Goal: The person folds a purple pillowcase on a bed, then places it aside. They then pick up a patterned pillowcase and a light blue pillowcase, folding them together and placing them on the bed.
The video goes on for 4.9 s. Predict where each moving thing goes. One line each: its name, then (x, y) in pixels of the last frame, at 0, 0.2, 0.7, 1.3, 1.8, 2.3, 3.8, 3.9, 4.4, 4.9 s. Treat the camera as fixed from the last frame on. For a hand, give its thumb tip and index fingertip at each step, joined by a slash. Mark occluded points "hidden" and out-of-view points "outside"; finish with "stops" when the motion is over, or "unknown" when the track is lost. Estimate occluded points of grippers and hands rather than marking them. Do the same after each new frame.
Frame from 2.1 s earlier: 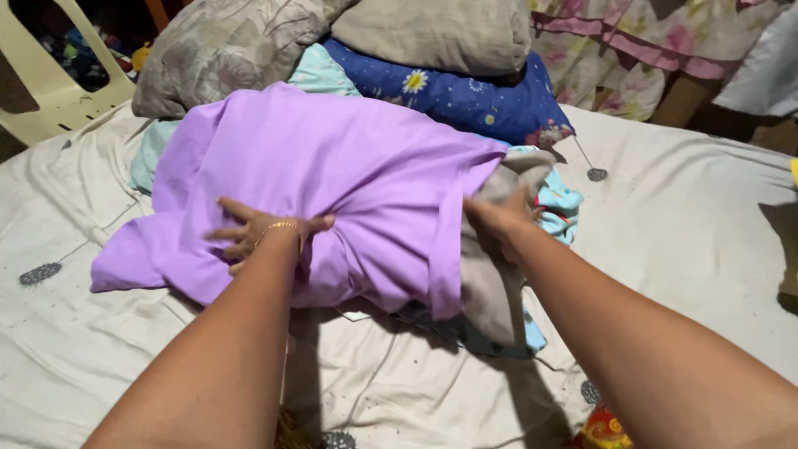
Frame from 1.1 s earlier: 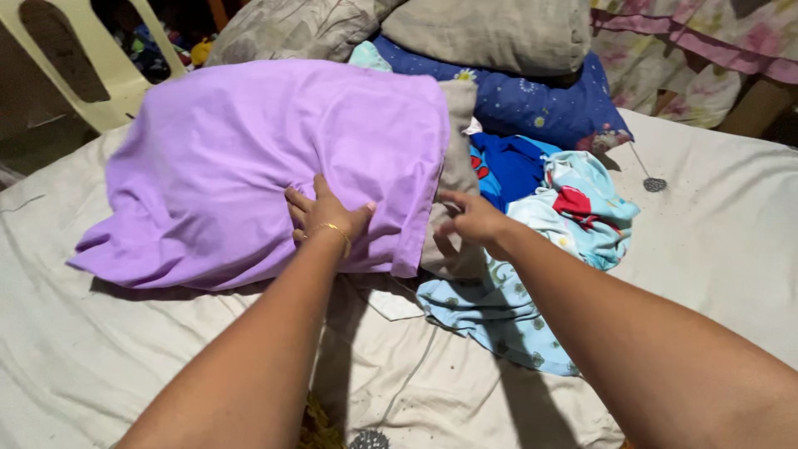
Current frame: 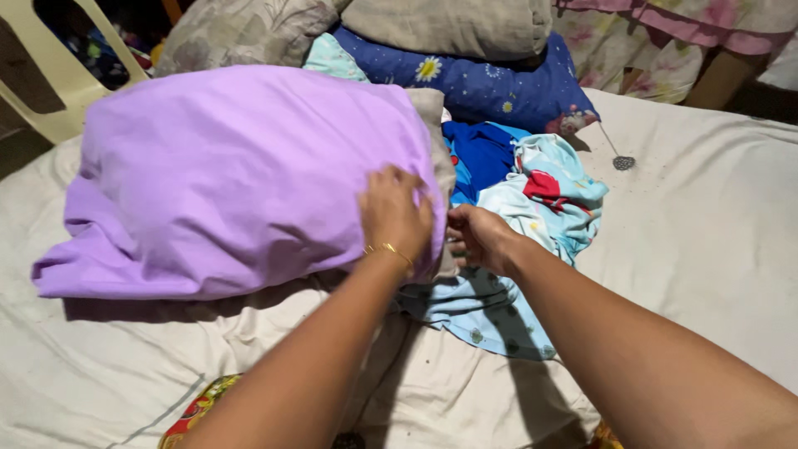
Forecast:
purple pillowcase: (243, 181) (240, 187) (247, 198) (243, 200) (234, 203) (229, 208) (294, 203) (293, 201) (289, 150) (317, 163)
plain grey pillow: (435, 156) (434, 194) (435, 198) (423, 188) (420, 194) (415, 203) (438, 302) (438, 302) (472, 236) (518, 210)
left hand: (429, 208)/(418, 192) (376, 218)/(356, 180) (347, 253)/(334, 252) (374, 156)/(349, 143) (358, 189)/(350, 174) (365, 136)/(335, 121) (295, 221)/(201, 258) (294, 219)/(221, 278) (323, 119)/(306, 135) (263, 190)/(264, 213)
right hand: (451, 210)/(441, 224) (448, 211)/(448, 231) (412, 175)/(464, 134) (396, 218)/(409, 179) (403, 176)/(439, 149) (417, 166)/(418, 133) (494, 169)/(506, 165) (483, 176)/(513, 157) (372, 250)/(405, 146) (463, 189)/(474, 157)

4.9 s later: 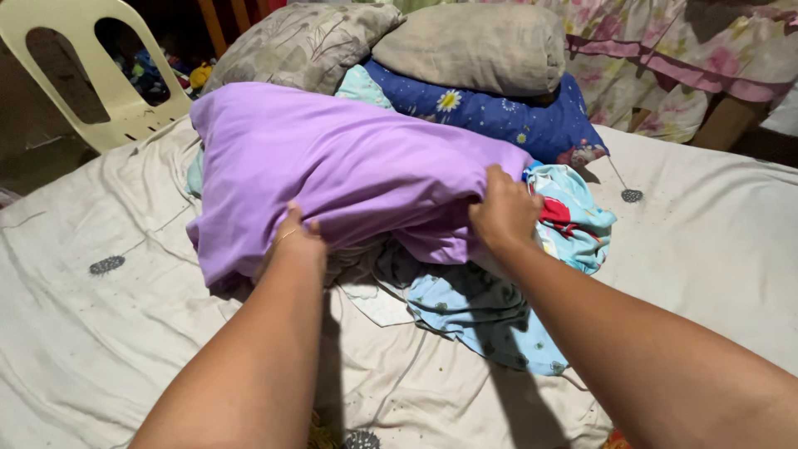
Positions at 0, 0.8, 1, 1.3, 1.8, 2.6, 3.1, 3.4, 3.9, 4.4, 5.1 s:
purple pillowcase: (343, 175) (351, 145) (333, 138) (325, 167) (327, 167) (283, 176) (315, 172) (304, 172) (318, 176) (328, 182) (294, 165)
plain grey pillow: (529, 224) (625, 171) (620, 132) (577, 160) (561, 123) (461, 174) (486, 188) (475, 189) hidden hidden hidden
left hand: (291, 198)/(288, 220) (276, 71)/(292, 111) (256, 34)/(273, 83) (349, 128)/(304, 117) (343, 202)/(330, 140) (332, 123)/(290, 81) (441, 196)/(410, 185) (433, 206)/(422, 194) (513, 206)/(506, 204) (335, 191)/(259, 195) (267, 102)/(259, 105)
right hand: (478, 205)/(489, 176) (545, 121)/(542, 90) (524, 93)/(527, 66) (486, 131)/(487, 102) (479, 180)/(562, 132) (482, 158)/(494, 161) (479, 231)/(475, 240) (471, 234)/(482, 237) (491, 225)/(483, 230) (470, 196)/(513, 173) (448, 225)/(474, 190)

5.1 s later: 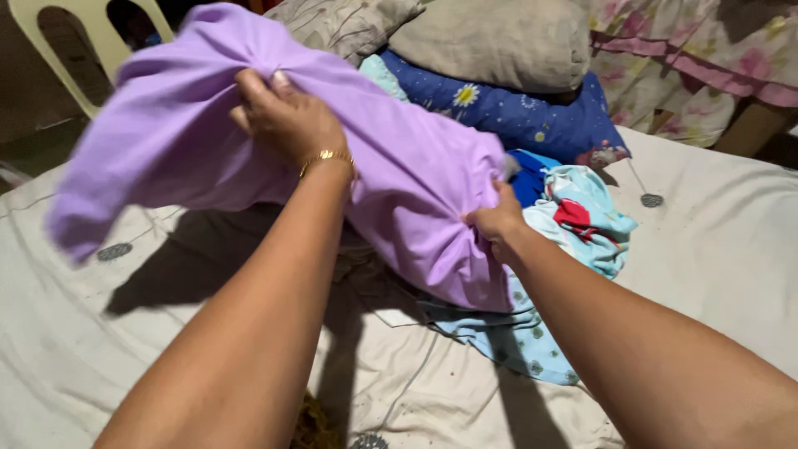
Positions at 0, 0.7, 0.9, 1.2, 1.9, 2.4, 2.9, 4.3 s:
purple pillowcase: (305, 150) (311, 205) (303, 199) (298, 202) (297, 207) (346, 196) (352, 203) (284, 209)
plain grey pillow: hidden (499, 160) (503, 140) (475, 145) (485, 189) hidden hidden hidden
left hand: (279, 81)/(271, 84) (428, 158)/(409, 146) (470, 141)/(439, 114) (439, 163)/(423, 143) (474, 61)/(463, 69) (584, 141)/(570, 144) (344, 176)/(299, 158) (364, 185)/(330, 158)
right hand: (464, 217)/(493, 182) (470, 214)/(506, 197) (458, 222)/(457, 181) (465, 214)/(453, 185) (475, 196)/(466, 165) (521, 194)/(510, 190) (488, 205)/(516, 202) (548, 197)/(550, 200)

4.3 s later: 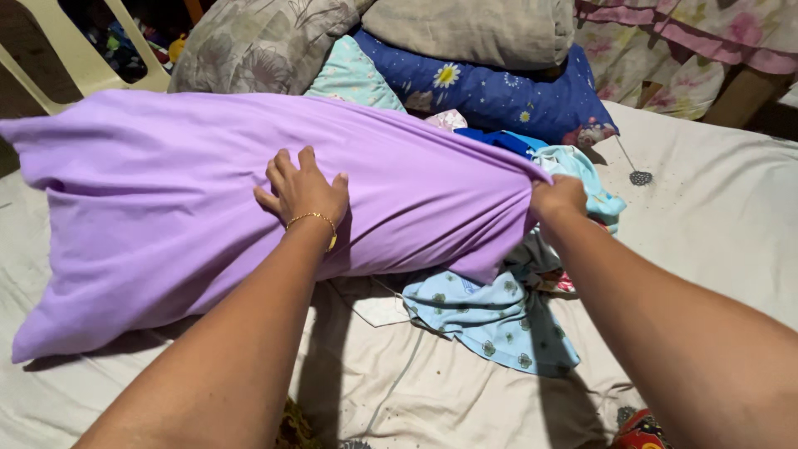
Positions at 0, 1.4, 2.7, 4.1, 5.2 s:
purple pillowcase: (262, 206) (260, 219) (328, 226) (336, 207) (252, 168)
left hand: (345, 178)/(308, 151) (370, 181)/(359, 148) (355, 186)/(326, 161) (403, 158)/(388, 136) (166, 106)/(109, 121)
right hand: (534, 183)/(536, 186) (436, 265)/(410, 257) (607, 162)/(619, 165) (555, 129)/(550, 144) (434, 147)/(446, 121)

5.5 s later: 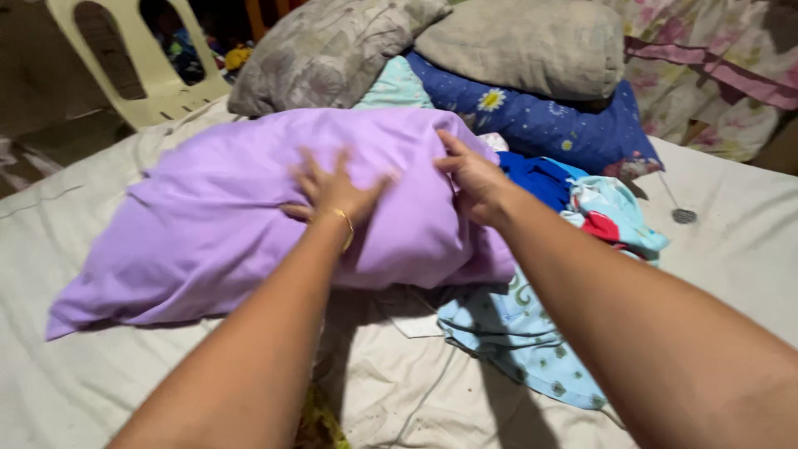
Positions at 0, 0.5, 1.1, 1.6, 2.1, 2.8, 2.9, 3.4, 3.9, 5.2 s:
purple pillowcase: (287, 218) (275, 212) (274, 217) (268, 214) (259, 217) (270, 218) (269, 218) (316, 214) (280, 227) (298, 236)
left hand: (387, 176)/(334, 148) (372, 186)/(356, 176) (453, 216)/(442, 213) (418, 172)/(418, 183) (396, 158)/(404, 179) (428, 180)/(425, 194) (428, 181)/(424, 192) (428, 216)/(401, 179) (384, 236)/(370, 239) (389, 168)/(375, 185)
right hand: (440, 163)/(442, 132) (455, 230)/(456, 232) (503, 186)/(501, 181) (451, 202)/(454, 193) (443, 223)/(438, 227) (484, 174)/(472, 203) (454, 200)/(457, 215) (600, 231)/(599, 228) (456, 194)/(471, 166) (493, 201)/(496, 193)

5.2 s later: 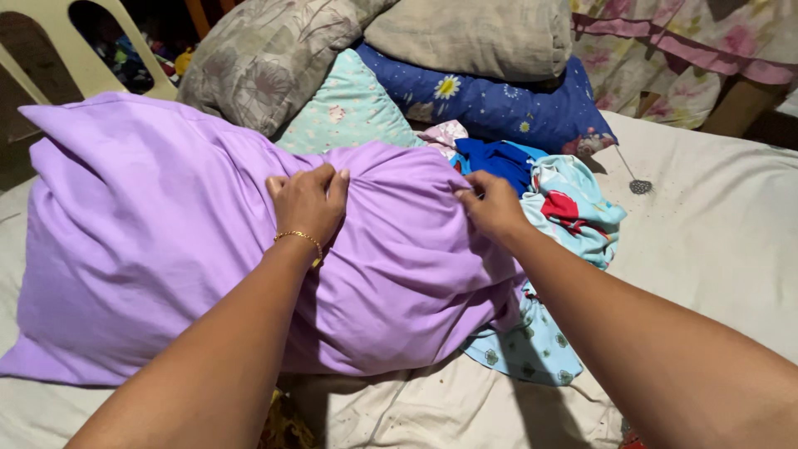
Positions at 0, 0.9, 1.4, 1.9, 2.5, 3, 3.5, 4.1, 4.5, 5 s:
purple pillowcase: (262, 249) (310, 247) (306, 244) (369, 207) (372, 217) (369, 218) (298, 196) (295, 232) (297, 231) (321, 233)
left hand: (347, 171)/(336, 189) (259, 210)/(221, 188) (212, 215)/(205, 220) (348, 171)/(346, 168) (278, 205)/(217, 211) (360, 256)/(360, 206) (241, 175)/(244, 163) (378, 209)/(363, 171) (367, 209)/(357, 173) (383, 197)/(358, 163)
right hand: (459, 193)/(461, 185) (429, 207)/(447, 170) (448, 236)/(489, 228) (433, 193)/(445, 160) (422, 223)/(429, 181) (506, 213)/(583, 224) (435, 162)/(464, 139) (507, 200)/(504, 197) (528, 220)/(532, 224) (625, 224)/(619, 220)

